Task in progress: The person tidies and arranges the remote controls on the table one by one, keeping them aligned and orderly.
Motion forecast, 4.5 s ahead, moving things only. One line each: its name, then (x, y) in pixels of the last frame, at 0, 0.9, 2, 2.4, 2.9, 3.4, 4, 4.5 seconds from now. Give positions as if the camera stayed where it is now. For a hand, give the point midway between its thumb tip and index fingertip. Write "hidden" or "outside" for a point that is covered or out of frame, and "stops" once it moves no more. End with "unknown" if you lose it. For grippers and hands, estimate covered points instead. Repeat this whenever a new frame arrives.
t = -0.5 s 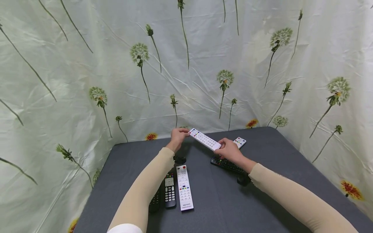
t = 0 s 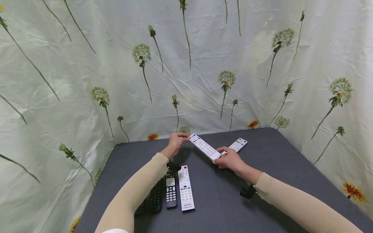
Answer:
long white remote control: (205, 148) (203, 166) (202, 182) (202, 184) stops
left hand: (187, 138) (189, 151) (193, 165) (193, 166) (193, 167) (193, 167) (195, 161) (205, 151)
right hand: (214, 158) (211, 182) (208, 201) (208, 204) (208, 205) (209, 205) (210, 201) (225, 175)

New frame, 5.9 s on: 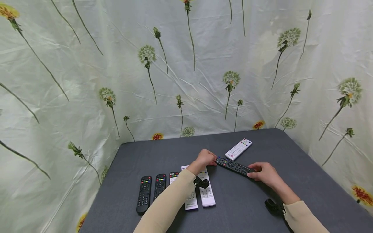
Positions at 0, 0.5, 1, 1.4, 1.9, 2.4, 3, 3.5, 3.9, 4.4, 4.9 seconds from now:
long black remote control: (235, 167) (235, 167) (232, 166) (228, 168) (222, 173) (220, 177) (219, 180) stops
left hand: (215, 160) (215, 158) (213, 154) (212, 154) (210, 154) (211, 156) (211, 159) (210, 160) (211, 160) (215, 154) (225, 149)
right hand: (248, 173) (248, 173) (245, 172) (240, 177) (230, 183) (225, 187) (223, 189) (223, 189) (223, 189) (234, 172) (243, 156)

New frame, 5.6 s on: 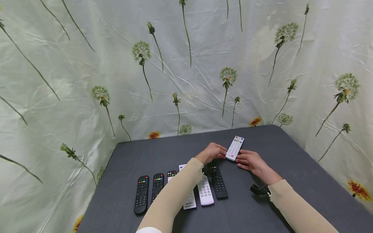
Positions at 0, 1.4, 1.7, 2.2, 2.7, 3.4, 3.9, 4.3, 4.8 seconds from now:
white remote control with red logo: (235, 148) (233, 151) (233, 152) (232, 158) (233, 163) (234, 169) (237, 172) (238, 174) (237, 175)
left hand: (226, 154) (224, 145) (224, 143) (221, 144) (221, 148) (221, 153) (223, 155) (224, 157) (223, 158)
right hand: (238, 154) (238, 157) (239, 160) (239, 166) (241, 172) (241, 179) (244, 183) (245, 187) (245, 188)

